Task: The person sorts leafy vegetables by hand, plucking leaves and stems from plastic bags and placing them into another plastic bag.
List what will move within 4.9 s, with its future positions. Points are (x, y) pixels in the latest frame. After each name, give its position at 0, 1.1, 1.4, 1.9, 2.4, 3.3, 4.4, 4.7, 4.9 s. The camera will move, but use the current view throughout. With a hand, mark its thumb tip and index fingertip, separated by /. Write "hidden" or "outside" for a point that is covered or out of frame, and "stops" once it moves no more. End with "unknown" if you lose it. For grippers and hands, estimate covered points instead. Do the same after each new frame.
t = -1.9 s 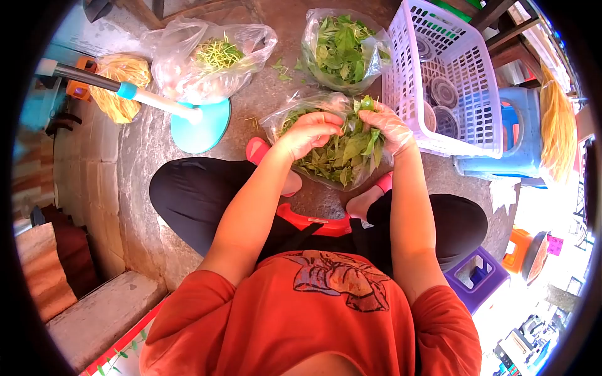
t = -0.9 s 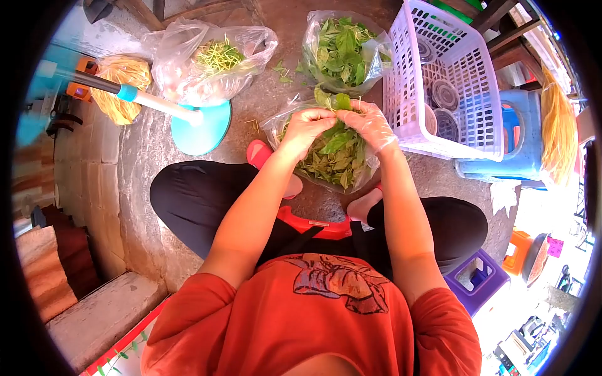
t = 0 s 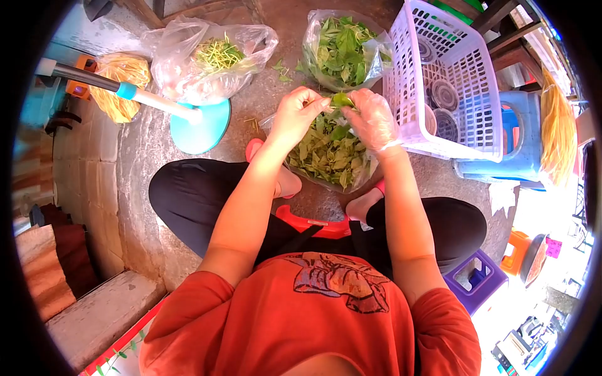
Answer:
clear plastic bag of dark leafy greens: (329, 150) (329, 150) (329, 150) (329, 150) (329, 150) (338, 152) (339, 159) stops
bunch of leafy green sprigs: (339, 108) (348, 79) (348, 39) hidden hidden hidden hidden hidden hidden
bunch of leafy green sprigs: hidden hidden hidden hidden hidden hidden (345, 142) (333, 151) (335, 149)
thin pale green stem pieces: hidden (296, 86) (281, 91) (224, 43) hidden hidden hidden hidden hidden
left hand: (327, 102)/(321, 108) (289, 83)/(293, 90) (274, 85)/(281, 90) (213, 47)/(216, 47) (289, 67)/(292, 64) (318, 137)/(322, 127) (329, 135)/(328, 132) (334, 132)/(333, 133) (337, 133)/(334, 134)
right hand: (348, 109)/(350, 99) (359, 66)/(357, 67) (344, 26)/(353, 24) (349, 1)/outside (322, 124)/(317, 120) (367, 132)/(361, 114) (373, 141)/(367, 119) (350, 136)/(349, 129) (345, 129)/(350, 131)

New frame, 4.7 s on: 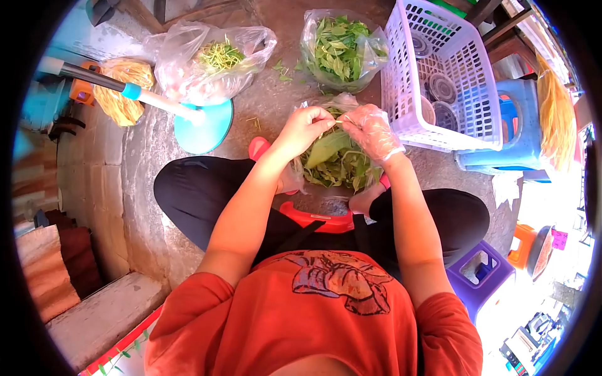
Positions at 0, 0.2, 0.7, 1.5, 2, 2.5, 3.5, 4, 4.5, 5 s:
bunch of leafy green sprigs: (331, 141) (334, 140) (333, 142) (338, 152) (341, 149) (386, 102) (348, 65) (381, 65) (360, 55) (359, 59)
left hand: (332, 123)/(331, 124) (335, 124)/(333, 126) (334, 119)/(336, 122) (327, 125)/(322, 122) (339, 131)/(340, 127) (357, 58)/(350, 57) (346, 41)/(342, 48) (361, 51)/(356, 55) (322, 34)/(328, 44) (327, 35)/(330, 44)
right hand: (347, 126)/(346, 119) (343, 120)/(347, 122) (345, 119)/(347, 119) (344, 147)/(350, 141) (351, 156)/(351, 148) (408, 85)/(395, 86) (357, 38)/(351, 40) (396, 66)/(396, 67) (355, 31)/(348, 29) (366, 34)/(358, 37)

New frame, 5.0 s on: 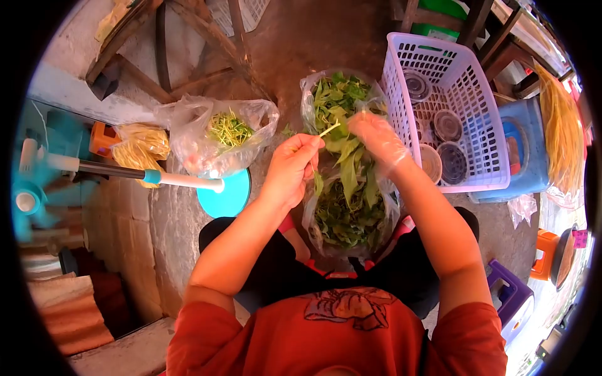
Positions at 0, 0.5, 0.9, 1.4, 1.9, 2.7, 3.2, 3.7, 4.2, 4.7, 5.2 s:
clear plastic bag of dark leafy greens: (350, 214) (350, 214) (350, 214) (350, 214) (350, 214) (350, 214) (350, 214) (350, 214) (350, 214) (346, 199) (330, 209)
bunch of leafy green sprigs: (350, 158) (329, 185) (326, 159) (329, 90) hidden hidden hidden hidden hidden hidden hidden
thin pale green stem pieces: (327, 131) (325, 117) (267, 93) (218, 101) hidden hidden hidden hidden hidden hidden hidden
short pale green stem: hidden hidden hidden hidden (328, 70) (341, 184) (344, 166) (337, 151) hidden hidden hidden
left hand: (316, 140)/(320, 146) (319, 128)/(321, 131) (264, 103)/(269, 102) (217, 105)/(221, 106) (207, 121)/(209, 122) (333, 185)/(335, 179) (335, 163)/(329, 164) (325, 144)/(319, 146) (280, 131)/(276, 119) (319, 164)/(320, 166) (329, 192)/(338, 185)
right hand: (354, 126)/(347, 130) (317, 151)/(312, 155) (332, 140)/(334, 142) (329, 99)/(331, 93) (320, 89)/(322, 87) (342, 198)/(347, 193) (353, 161)/(348, 165) (354, 151)/(351, 156) (351, 176)/(353, 176) (353, 196)/(364, 183) (342, 206)/(336, 193)

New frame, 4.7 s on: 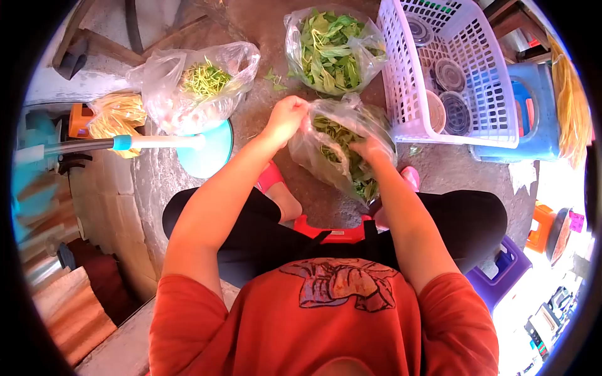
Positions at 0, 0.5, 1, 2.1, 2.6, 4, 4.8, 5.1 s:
clear plastic bag of dark leafy greens: (340, 146) (324, 157) stops
bunch of leafy green sprigs: hidden hidden hidden (308, 141) (303, 137) (299, 136) (298, 149) (327, 75)
thin pale green stem pieces: hidden hidden hidden hidden hidden hidden (280, 82) (212, 63)
left hand: (307, 105)/(309, 107) (321, 136)/(331, 127) (298, 143)/(309, 134) (292, 138)/(290, 138) (293, 134)/(291, 135) (294, 121)/(295, 126) (275, 76)/(282, 77) (209, 62)/(213, 62)
right hand: (348, 143)/(359, 129) (336, 153)/(328, 139) (330, 138)/(330, 121) (329, 140)/(325, 118) (325, 126)/(318, 104) (307, 120)/(311, 121) (287, 112)/(286, 113) (336, 50)/(333, 54)

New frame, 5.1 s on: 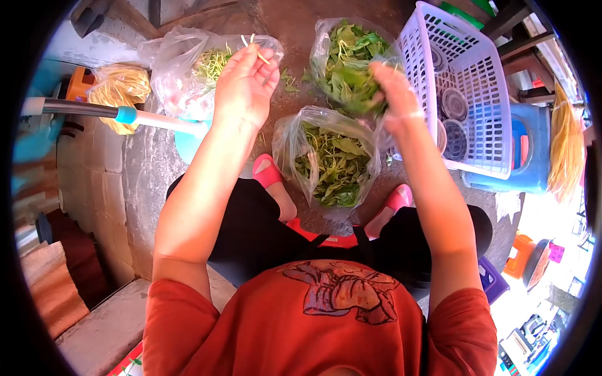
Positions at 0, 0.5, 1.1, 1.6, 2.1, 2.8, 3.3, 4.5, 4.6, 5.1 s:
clear plastic bag of dark leafy greens: (328, 160) (328, 160) (328, 160) (328, 160) (328, 160) (328, 160) (329, 166) (348, 207) stops
clear plastic bag of bright green leaves: (354, 61) (354, 61) (356, 61) (352, 61) (357, 62) (365, 66) (360, 71) stops
bunch of leafy green sprigs: (357, 88) (363, 34) hidden hidden hidden hidden hidden hidden hidden hidden
bunch of leafy green sprigs: hidden hidden hidden hidden hidden hidden hidden (352, 164) (345, 157) (342, 156)
thin pale green stem pieces: (255, 50) (213, 50) hidden hidden hidden hidden hidden hidden hidden hidden
left hand: (252, 48)/(255, 49) (207, 45)/(210, 46) (247, 36)/(242, 36) (320, 91)/(328, 85) (312, 61)/(312, 62) (343, 76)/(345, 75) (299, 183)/(298, 180) (316, 152)/(316, 146) (329, 152)/(328, 147) (325, 156)/(325, 149)
right hand: (373, 67)/(365, 69) (362, 40)/(354, 27) (371, 23)/(369, 22) (351, 68)/(344, 58) (355, 74)/(355, 70) (404, 93)/(399, 82) (332, 160)/(339, 159) (360, 173)/(354, 154) (354, 171)/(350, 146) (361, 152)/(356, 144)

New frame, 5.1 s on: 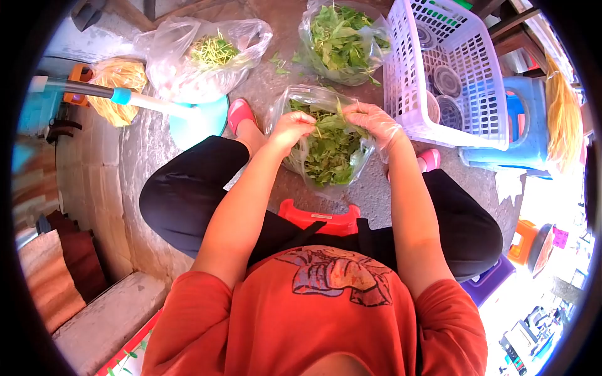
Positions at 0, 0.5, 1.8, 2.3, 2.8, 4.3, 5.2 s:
bunch of leafy green sprigs: (331, 125) (334, 111) (308, 127) (314, 132) (318, 123) (335, 55) (336, 67)
left hand: (314, 126)/(314, 120) (310, 115)/(315, 108) (303, 90)/(299, 85) (316, 90)/(317, 92) (302, 80)/(301, 83) (274, 70)/(282, 71) (313, 65)/(314, 71)
right hand: (349, 118)/(344, 113) (352, 105)/(344, 100) (327, 121)/(319, 84) (323, 117)/(316, 93) (326, 91)/(324, 94) (354, 39)/(355, 44) (337, 61)/(339, 68)

